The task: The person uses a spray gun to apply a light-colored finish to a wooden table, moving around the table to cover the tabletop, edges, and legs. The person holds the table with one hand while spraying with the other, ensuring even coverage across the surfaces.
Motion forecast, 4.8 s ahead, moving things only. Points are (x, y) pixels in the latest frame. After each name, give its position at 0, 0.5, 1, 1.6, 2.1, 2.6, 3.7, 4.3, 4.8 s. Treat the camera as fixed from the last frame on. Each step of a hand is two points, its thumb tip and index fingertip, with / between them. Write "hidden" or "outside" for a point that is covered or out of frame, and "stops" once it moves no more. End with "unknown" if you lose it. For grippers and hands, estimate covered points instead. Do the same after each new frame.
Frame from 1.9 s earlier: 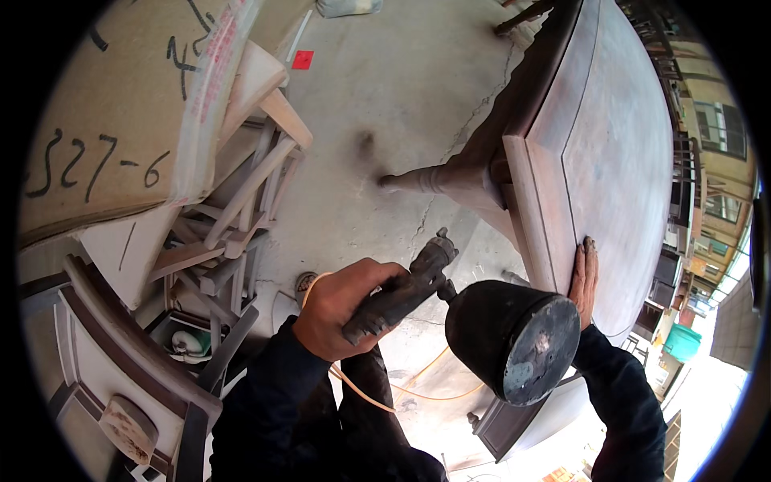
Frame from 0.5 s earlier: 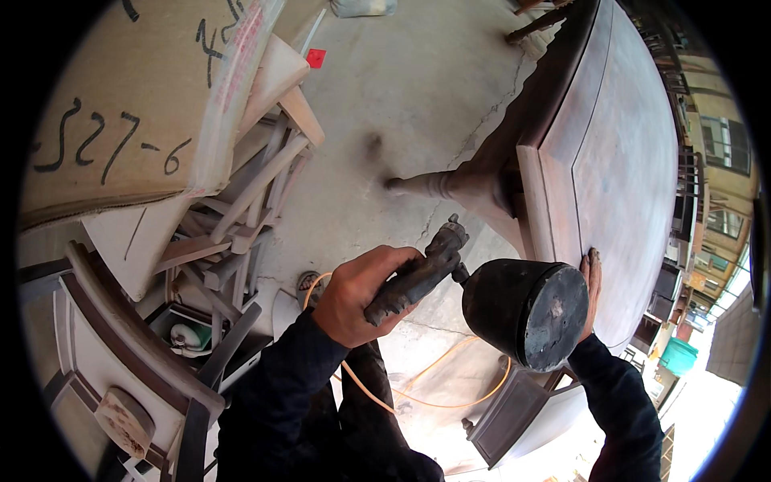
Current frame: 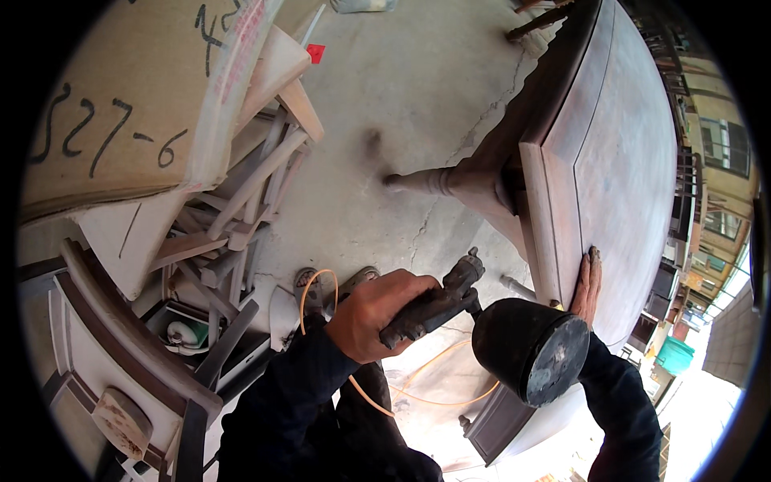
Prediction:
black spray gun with paint cup: (484, 328) (479, 308) (469, 351) (490, 361) (518, 350) (491, 361) (488, 321) (522, 299) (525, 282)
orange air hose: (371, 400) (370, 392) (320, 316) (347, 328) (373, 389) (356, 373) (357, 312) (327, 302) (326, 303)
dark wooden table drawer: (536, 94) (536, 94) (536, 94) hidden hidden (517, 121) (495, 120) stops
left hand: (430, 316)/(436, 286) (419, 299)/(423, 270) (424, 364)/(424, 331) (458, 399)/(454, 360) (450, 266)/(461, 231) (497, 185)/(500, 131) (393, 270)/(377, 237) (321, 357)/(318, 337) (314, 369)/(312, 353)
right hand: (552, 296)/(587, 255) (552, 295)/(590, 255) (555, 297)/(589, 257) (409, 395)/(417, 362) (458, 371)/(464, 355) (419, 383)/(430, 369) (426, 346)/(450, 328) (444, 303)/(496, 279) (453, 288)/(497, 266)

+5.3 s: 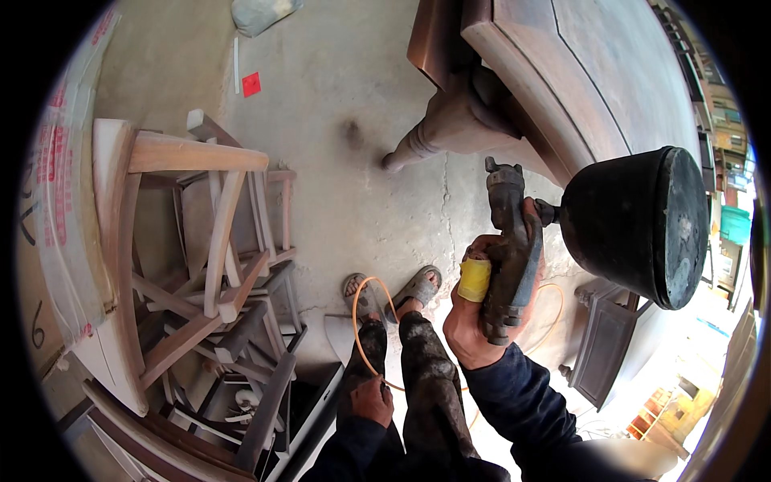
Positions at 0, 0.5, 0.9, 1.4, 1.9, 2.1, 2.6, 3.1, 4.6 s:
black spray gun with paint cup: (569, 219) (568, 226) (559, 218) (571, 228) (566, 213) (558, 198) (549, 181) (553, 177) (534, 205)
right hand: (466, 268)/(492, 226) (475, 269)/(517, 219) (461, 272)/(481, 237) (477, 274)/(494, 241) (474, 254)/(494, 227) (465, 248)/(483, 225) (456, 241)/(492, 194) (460, 230)/(497, 183) (447, 276)/(465, 229)

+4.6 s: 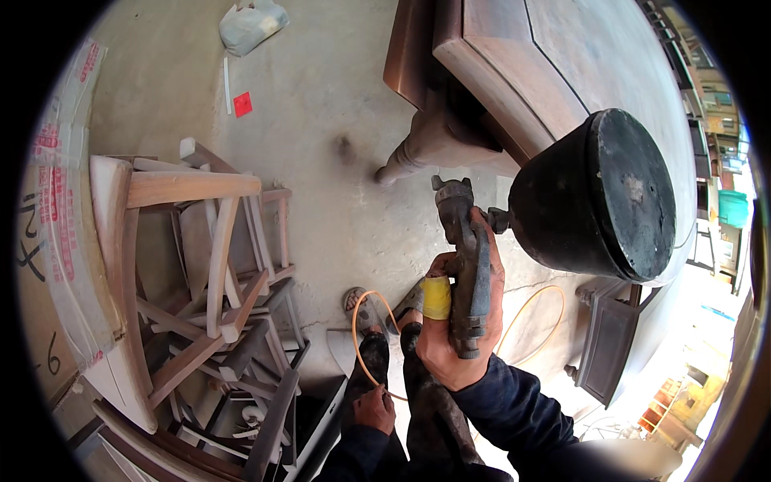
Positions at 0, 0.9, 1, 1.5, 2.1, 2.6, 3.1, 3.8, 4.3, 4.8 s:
black spray gun with paint cup: (518, 217) (539, 196) (537, 198) (532, 190) (522, 240) (472, 245) (521, 248) (445, 288) (421, 301) (322, 235)
orange air hose: (355, 334) (354, 334) (353, 334) (351, 332) (353, 334) (354, 336) (349, 338) (344, 350) (354, 365) (396, 407)
right hand: (436, 291)/(450, 245) (447, 260)/(481, 215) (446, 262)/(476, 219) (445, 259)/(473, 214) (432, 309)/(472, 244) (414, 305)/(429, 269) (423, 301)/(460, 249) (402, 350)/(420, 295) (415, 409)/(408, 349) (613, 254)/(626, 183)

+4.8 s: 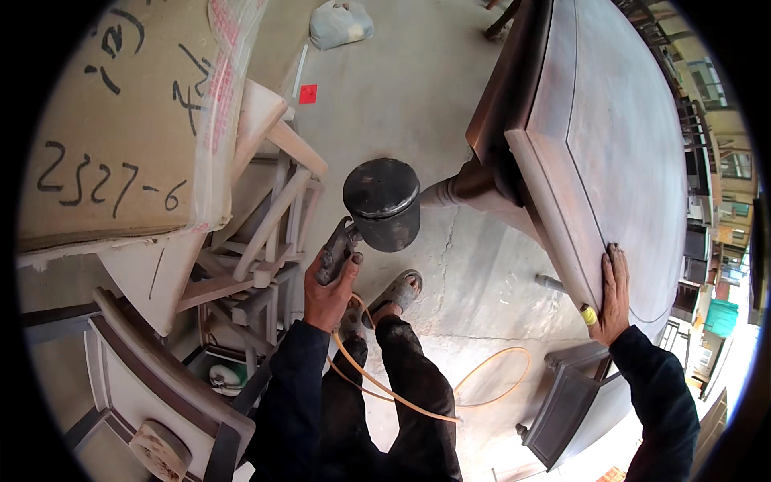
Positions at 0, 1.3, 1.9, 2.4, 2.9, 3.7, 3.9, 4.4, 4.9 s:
black spray gun with paint cup: (369, 229) (364, 247) (375, 296) (408, 306) (477, 349) (412, 261) (387, 219) (396, 279) (380, 221)
orange air hose: (383, 388) (380, 382) (392, 401) (422, 402) (450, 409) (438, 392) (421, 381) (412, 397) (410, 377)
left hand: (359, 263)/(353, 254) (358, 267)/(356, 276) (369, 303)/(364, 290) (401, 312)/(394, 296) (453, 348)/(443, 328) (402, 284)/(399, 280) (380, 247)/(376, 250) (380, 298)/(378, 291) (366, 249)/(363, 249)

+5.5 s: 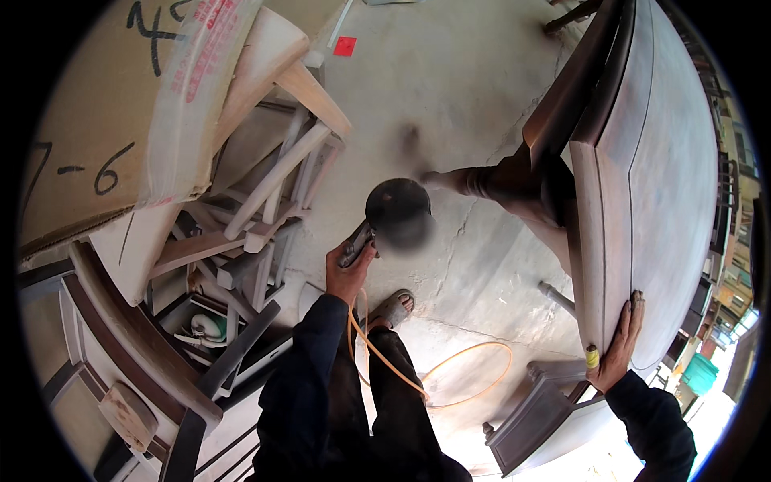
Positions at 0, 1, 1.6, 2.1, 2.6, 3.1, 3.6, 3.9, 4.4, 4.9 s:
black spray gun with paint cup: (385, 223) (426, 259) (385, 233) (373, 201) (380, 192) (379, 209) (381, 202) (380, 212) (400, 222) (463, 240)
orange air hose: (395, 369) (426, 363) (448, 287) (417, 274) (419, 278) (409, 276) (409, 275) (409, 277) (395, 283) (414, 302)
left hand: (371, 251)/(369, 250) (412, 278)/(409, 269) (373, 250)/(347, 242) (367, 220)/(366, 226) (372, 209)/(371, 214) (373, 227)/(372, 229) (375, 219)/(374, 223) (375, 227)/(373, 230) (390, 236)/(389, 236) (441, 266)/(439, 242)
right hand: (594, 344)/(629, 302) (590, 343)/(624, 299) (591, 349)/(626, 304) (600, 353)/(638, 311) (527, 337)/(544, 322) (441, 304)/(437, 293) (434, 310)/(428, 298) (432, 311)/(425, 299) (425, 308)/(425, 289) (424, 268)/(440, 245)

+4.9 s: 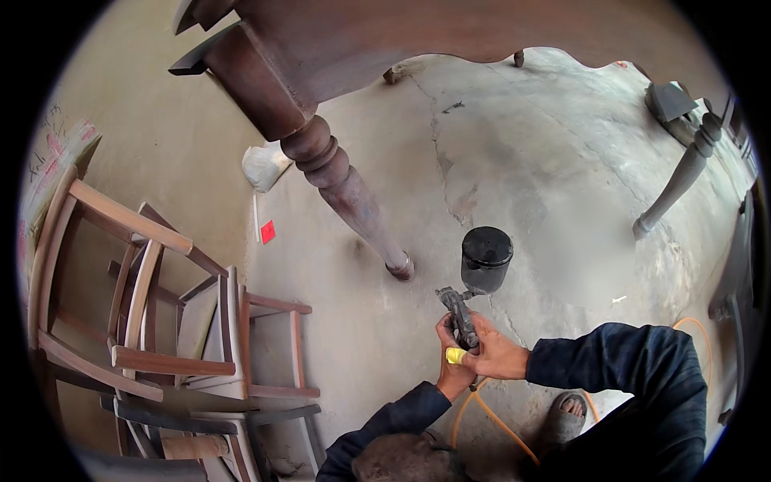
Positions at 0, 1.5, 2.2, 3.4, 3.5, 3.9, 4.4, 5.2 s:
black spray gun with paint cup: (475, 280) (575, 179) (530, 160) (522, 180) (509, 196) (505, 174) (500, 143) (492, 127)
orange air hose: (488, 410) (506, 329) (496, 322) (487, 340) (486, 343) (503, 327) (536, 293) (540, 283)
left hand: (487, 335)/(457, 312) (491, 471)/(494, 451) (498, 478)/(501, 456) (503, 480)/(512, 456) (503, 480)/(514, 456) (509, 477)/(523, 448) (510, 463)/(518, 428) (501, 460)/(509, 425)
right hand: (454, 356)/(457, 313) (549, 242)/(544, 197) (510, 253)/(497, 207) (504, 269)/(496, 230) (498, 285)/(488, 242) (506, 241)/(488, 208) (511, 193)/(493, 186) (509, 182)/(493, 183)

